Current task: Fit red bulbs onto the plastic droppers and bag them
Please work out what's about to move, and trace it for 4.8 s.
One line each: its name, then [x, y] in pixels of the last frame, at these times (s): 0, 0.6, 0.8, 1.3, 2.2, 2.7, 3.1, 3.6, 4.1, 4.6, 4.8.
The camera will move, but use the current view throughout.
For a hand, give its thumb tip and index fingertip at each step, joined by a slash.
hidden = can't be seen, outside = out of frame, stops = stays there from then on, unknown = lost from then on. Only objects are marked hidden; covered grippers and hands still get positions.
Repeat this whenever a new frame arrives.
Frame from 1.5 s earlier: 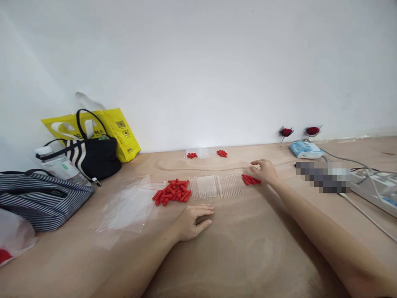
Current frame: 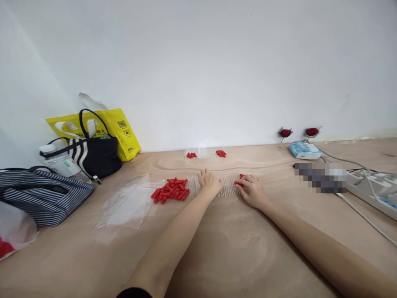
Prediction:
red rubber bulb: [239, 182] [238, 181] [237, 181] [222, 195] [222, 198] stops
clear dropper tube: hidden hidden [213, 192] [209, 198] [211, 200] stops
left hand: [220, 179]/[214, 179] [222, 176]/[219, 177] [211, 192]/[211, 195] [207, 201]/[210, 202] [211, 203]/[214, 203] [212, 205]/[215, 206] [213, 204]/[216, 205] [211, 203]/[213, 205] stops
right hand: [237, 186]/[234, 184] [237, 185]/[234, 183] [237, 184]/[233, 182] [222, 200]/[217, 197] [220, 202]/[218, 205] [218, 206]/[217, 208] [217, 206]/[217, 206] [220, 206]/[220, 206] stops

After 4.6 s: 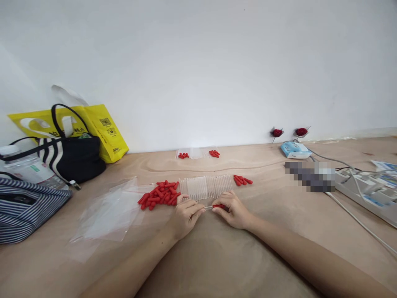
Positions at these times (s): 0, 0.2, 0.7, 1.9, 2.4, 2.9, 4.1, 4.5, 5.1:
red rubber bulb: [218, 207] [218, 207] [218, 209] [248, 165] [244, 172] stops
clear dropper tube: [205, 208] [205, 208] [206, 209] [250, 178] [253, 180] hidden hidden [250, 185] [250, 185]
red rubber bulb: [249, 181] [249, 181] [249, 181] hidden hidden hidden [226, 190] [221, 206] [221, 206]
left hand: [203, 209]/[206, 210] [203, 209]/[206, 211] [203, 210]/[206, 211] [197, 203]/[199, 200] [199, 204]/[200, 203] [198, 205]/[200, 204] [174, 185]/[173, 186] [190, 186]/[186, 189] [190, 182]/[185, 185]
right hand: [213, 211]/[213, 211] [213, 210]/[214, 211] [213, 211]/[213, 212] [244, 169]/[247, 169] [243, 174]/[245, 178] [245, 180]/[249, 181] [231, 195]/[228, 192] [223, 213]/[221, 204] [222, 208]/[221, 207]

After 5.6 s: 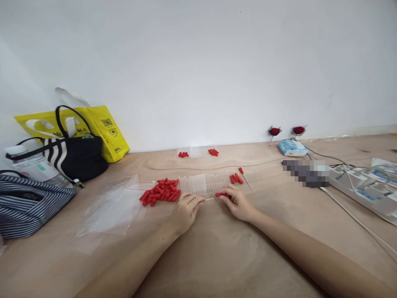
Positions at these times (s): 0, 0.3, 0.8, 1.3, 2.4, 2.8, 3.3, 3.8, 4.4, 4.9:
red rubber bulb: [221, 195] [219, 198] [219, 200] [220, 201] [219, 203] [221, 197] [232, 163] [240, 169] [236, 172] [236, 172]
clear dropper tube: [207, 199] [207, 201] [207, 201] [208, 203] [206, 205] [208, 201] [230, 178] [248, 181] hidden hidden
left hand: [201, 202]/[206, 201] [201, 203]/[206, 203] [201, 203]/[207, 202] [203, 205]/[209, 204] [205, 206]/[210, 203] [201, 203]/[204, 203] [204, 204]/[205, 198] [203, 204]/[206, 203] [195, 198]/[193, 197] [194, 183]/[189, 185]
right hand: [222, 197]/[216, 196] [219, 202]/[216, 201] [217, 204]/[214, 205] [217, 205]/[214, 207] [215, 207]/[213, 208] [217, 202]/[217, 196] [229, 172]/[226, 171] [240, 174]/[243, 175] [236, 177]/[240, 179] [234, 179]/[236, 181]

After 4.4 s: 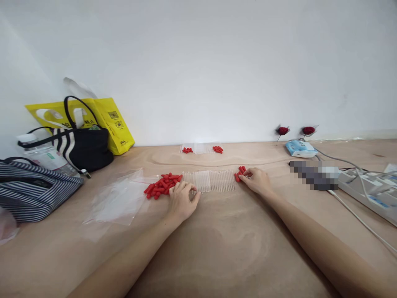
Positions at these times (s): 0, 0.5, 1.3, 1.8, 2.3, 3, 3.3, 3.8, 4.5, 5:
red rubber bulb: hidden [243, 176] [221, 199] [220, 199] [219, 202] [218, 204] [219, 199] [221, 200] [223, 194] [229, 166]
clear dropper tube: hidden hidden [207, 198] [208, 199] [208, 203] [206, 204] [207, 201] [208, 201] [208, 197] [223, 183]
left hand: [198, 193]/[196, 192] [198, 179]/[192, 180] [205, 198]/[206, 199] [206, 201]/[208, 201] [205, 203]/[210, 204] [207, 204]/[209, 205] [207, 202]/[209, 202] [204, 203]/[206, 204] [204, 199]/[206, 199] [205, 199]/[208, 195]
right hand: [240, 175]/[244, 177] [238, 177]/[240, 179] [218, 201]/[218, 201] [215, 201]/[216, 203] [214, 204]/[215, 207] [212, 206]/[213, 207] [214, 203]/[214, 204] [216, 203]/[216, 203] [217, 200]/[217, 193] [224, 175]/[222, 174]

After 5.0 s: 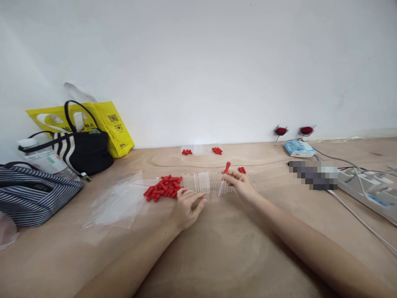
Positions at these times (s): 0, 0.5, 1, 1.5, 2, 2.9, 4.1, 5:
red rubber bulb: [228, 167] [240, 170] stops
clear dropper tube: [222, 185] [249, 182] stops
red rubber bulb: hidden hidden hidden [241, 176] [215, 199] [223, 201] [221, 203] [220, 207]
left hand: [205, 201]/[208, 196] [205, 201]/[207, 199] [199, 196]/[198, 198] [195, 180]/[193, 184] [196, 179]/[193, 181] [205, 206]/[203, 208] [208, 204]/[212, 204] [208, 207]/[212, 207]
right hand: [224, 176]/[222, 175] [246, 175]/[247, 172] [242, 176]/[245, 177] [243, 175]/[244, 179] [219, 200]/[222, 203] [223, 205]/[219, 201] [218, 204]/[217, 207] [216, 209]/[214, 210]

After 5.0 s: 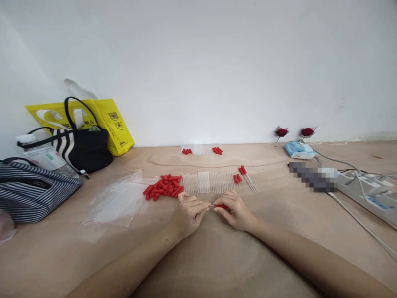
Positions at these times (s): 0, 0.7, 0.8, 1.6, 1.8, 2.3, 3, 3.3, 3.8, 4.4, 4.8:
red rubber bulb: [220, 207] [220, 205] [220, 205] [223, 181] [237, 164] [239, 171] stops
clear dropper tube: [208, 207] [208, 205] [208, 205] [211, 191] [240, 181] hidden hidden hidden [247, 184] stops
red rubber bulb: [239, 178] [239, 178] [239, 178] [239, 178] [239, 178] [239, 178] [239, 177] [239, 178] [226, 197] [221, 202] [221, 201]
clear dropper tube: hidden hidden hidden hidden hidden hidden hidden hidden [207, 197] [209, 206] [209, 203]
left hand: [208, 207]/[211, 207] [208, 207]/[212, 207] [208, 206]/[212, 206] [204, 200]/[204, 194] [203, 202]/[203, 195] [201, 198]/[201, 198] [200, 179]/[196, 181] [200, 179]/[196, 181] [201, 200]/[201, 203] [208, 208]/[207, 208] [207, 203]/[206, 205]
right hand: [215, 209]/[214, 210] [215, 209]/[214, 209] [214, 208]/[214, 208] [218, 185]/[216, 186] [234, 172]/[233, 171] [240, 175]/[241, 178] [240, 178]/[242, 185] [240, 177]/[243, 184] [230, 197]/[232, 201] [222, 205]/[219, 201] [221, 204]/[217, 201]

